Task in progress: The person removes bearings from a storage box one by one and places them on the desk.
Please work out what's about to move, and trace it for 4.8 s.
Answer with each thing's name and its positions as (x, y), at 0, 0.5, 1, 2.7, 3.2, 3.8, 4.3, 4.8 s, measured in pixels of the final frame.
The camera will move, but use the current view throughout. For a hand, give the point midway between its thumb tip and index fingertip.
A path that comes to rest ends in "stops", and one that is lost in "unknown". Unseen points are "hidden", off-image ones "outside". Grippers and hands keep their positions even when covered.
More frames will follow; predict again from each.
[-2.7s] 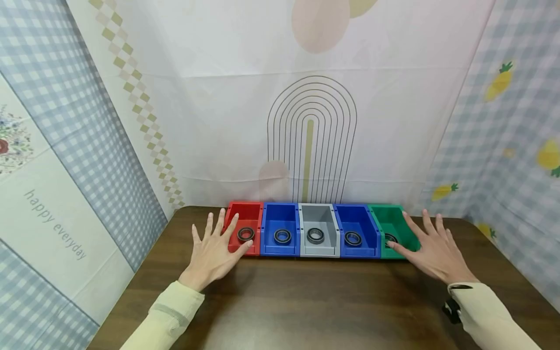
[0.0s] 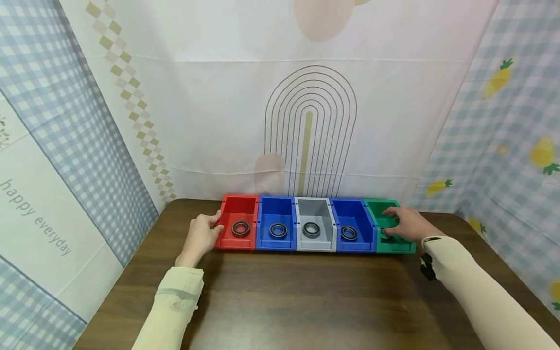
black and silver ball bearing: (386, 234) (386, 234) (386, 234) (383, 229) (383, 228) (386, 225) (394, 228) (400, 231)
right hand: (382, 224) (382, 222) (381, 223) (379, 229) (381, 229) (383, 232) (390, 232) (395, 236)

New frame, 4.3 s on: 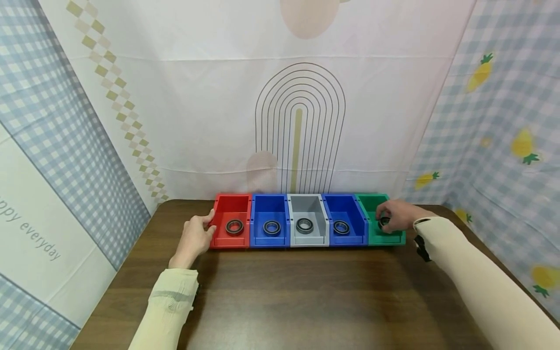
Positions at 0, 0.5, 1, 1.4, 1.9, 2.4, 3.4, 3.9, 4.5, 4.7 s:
black and silver ball bearing: (384, 222) (390, 224) (392, 233) (391, 243) (393, 255) (391, 264) stops
right hand: (381, 225) (386, 229) (386, 239) (385, 249) (386, 261) (385, 268) (382, 269) (378, 249) (366, 227) (361, 223)

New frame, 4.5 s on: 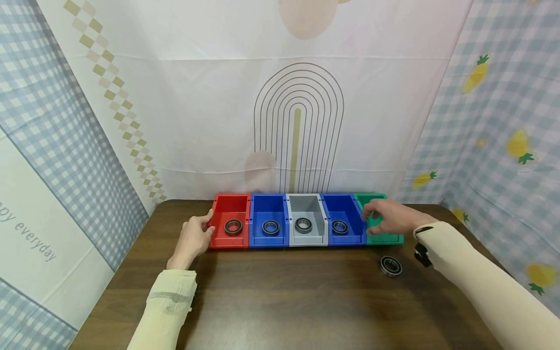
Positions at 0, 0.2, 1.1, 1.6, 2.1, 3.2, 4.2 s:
right hand: (365, 226) (360, 222) (344, 215) (339, 218) (336, 220) stops

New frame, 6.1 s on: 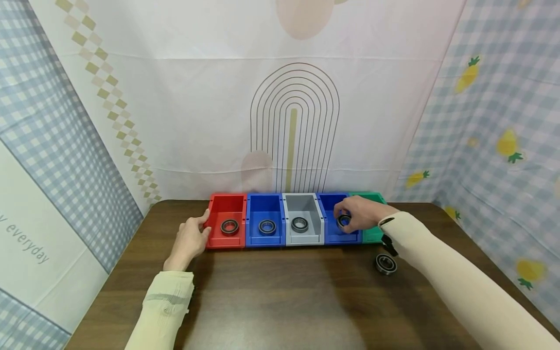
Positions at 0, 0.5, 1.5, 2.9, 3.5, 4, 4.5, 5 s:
black and silver ball bearing: (344, 221) (349, 228) (350, 245) (346, 262) stops
right hand: (341, 225) (345, 234) (345, 249) (339, 267) (338, 256) (329, 242) (325, 229) (313, 221)

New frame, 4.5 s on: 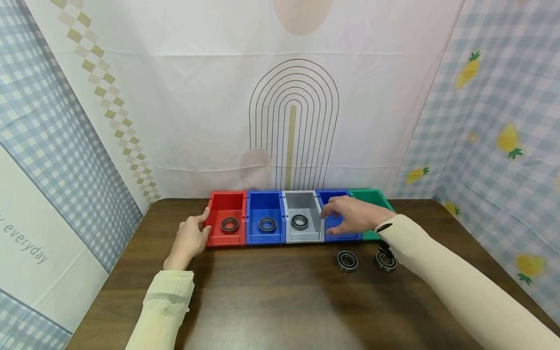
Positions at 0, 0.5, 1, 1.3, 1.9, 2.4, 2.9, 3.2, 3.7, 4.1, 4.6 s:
right hand: (325, 227) (313, 218) (305, 211) (303, 210) (295, 216) (293, 219) (294, 220) (294, 219) (294, 218) (296, 220) (300, 221)

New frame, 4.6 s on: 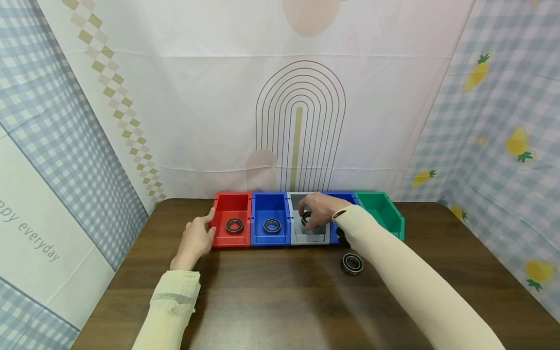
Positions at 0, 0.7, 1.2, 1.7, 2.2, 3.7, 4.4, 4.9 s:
black and silver ball bearing: (307, 218) (309, 224) (311, 233) (312, 243) (311, 253) (311, 264) stops
right hand: (305, 222) (307, 228) (309, 238) (310, 248) (309, 259) (309, 270) (306, 257) (299, 236)

